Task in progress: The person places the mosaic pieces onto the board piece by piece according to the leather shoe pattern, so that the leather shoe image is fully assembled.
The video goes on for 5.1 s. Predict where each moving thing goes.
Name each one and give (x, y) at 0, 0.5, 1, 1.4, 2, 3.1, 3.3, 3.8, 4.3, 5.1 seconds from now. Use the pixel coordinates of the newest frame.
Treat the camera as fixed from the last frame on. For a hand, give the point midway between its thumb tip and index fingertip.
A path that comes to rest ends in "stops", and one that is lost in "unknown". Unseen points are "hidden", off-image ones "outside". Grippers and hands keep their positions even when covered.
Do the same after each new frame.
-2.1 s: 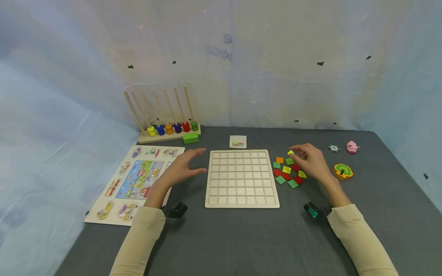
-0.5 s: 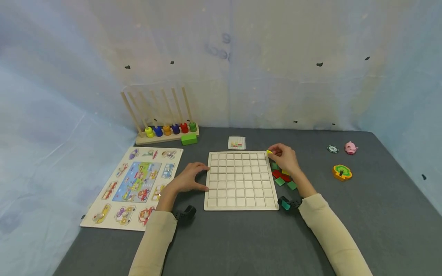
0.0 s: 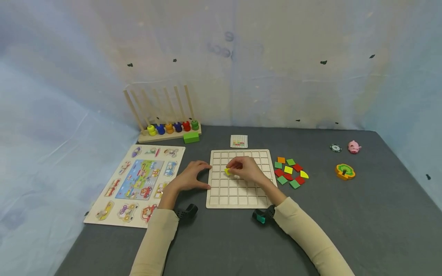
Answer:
yellow quarter-circle tile: (304, 175) (304, 175) (304, 175) (303, 174) (303, 173) (274, 170) (259, 175) (241, 174) stops
right hand: (225, 170) (220, 173) (229, 170) (263, 167) (301, 175) (272, 170) (257, 173) (238, 171) (237, 173) (266, 164)

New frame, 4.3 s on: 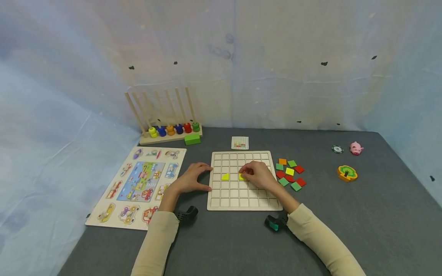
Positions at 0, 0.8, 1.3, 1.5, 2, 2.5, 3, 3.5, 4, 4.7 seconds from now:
orange square tile: (282, 162) (282, 161) (282, 161) (282, 162) (268, 162) (237, 178) (224, 185) stops
right hand: (238, 174) (267, 166) (280, 162) (280, 162) (265, 163) (234, 179) (223, 189) (225, 186) (257, 172) (287, 171)

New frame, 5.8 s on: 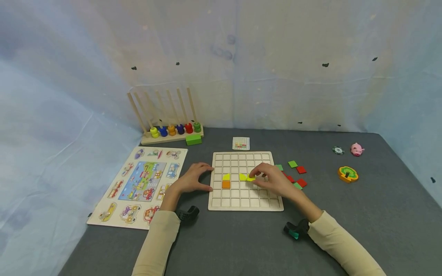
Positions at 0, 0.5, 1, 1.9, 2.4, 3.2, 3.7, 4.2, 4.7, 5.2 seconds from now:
yellow square tile: (250, 179) (234, 186) stops
green square tile: (279, 167) (279, 167) (279, 167) (279, 167) (279, 167) (281, 169) (280, 168) (255, 178) (231, 191) (225, 193)
right hand: (249, 181) (233, 189) (233, 188) (273, 170) (278, 168) (277, 170) (277, 169) (253, 180) (230, 194) (225, 198)

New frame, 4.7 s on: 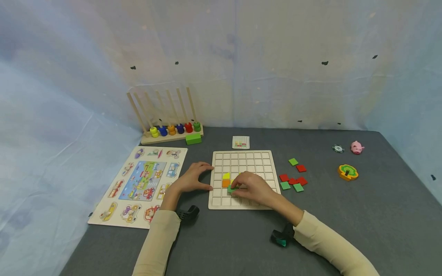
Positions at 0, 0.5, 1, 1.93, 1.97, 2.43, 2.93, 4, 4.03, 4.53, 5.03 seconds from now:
red square tile: (284, 178) (284, 178) (284, 178) (284, 178) (284, 178) (284, 176) (261, 174) (235, 192) stops
right hand: (230, 193) (225, 197) (232, 186) (277, 178) (278, 178) (280, 176) (258, 175) (233, 196) (233, 196) (248, 181) (281, 168)

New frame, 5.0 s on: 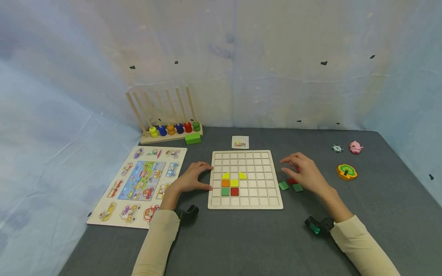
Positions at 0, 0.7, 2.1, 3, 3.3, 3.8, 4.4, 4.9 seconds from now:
red square tile: (300, 168) (300, 168) (251, 186) (243, 192) stops
right hand: (280, 168) (299, 167) (249, 188) (244, 195) (254, 186) (280, 170) (291, 161) (288, 162)

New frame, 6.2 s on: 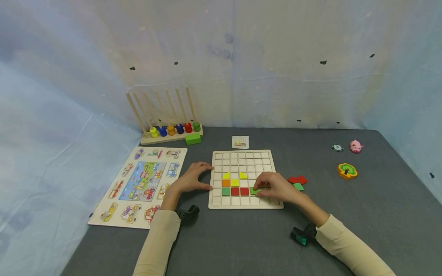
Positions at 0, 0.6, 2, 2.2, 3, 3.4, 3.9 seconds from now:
green square tile: hidden hidden (284, 186) (285, 184) (263, 191) stops
right hand: (253, 194) (258, 186) (280, 187) (281, 185) (262, 195) (262, 195) (276, 181)

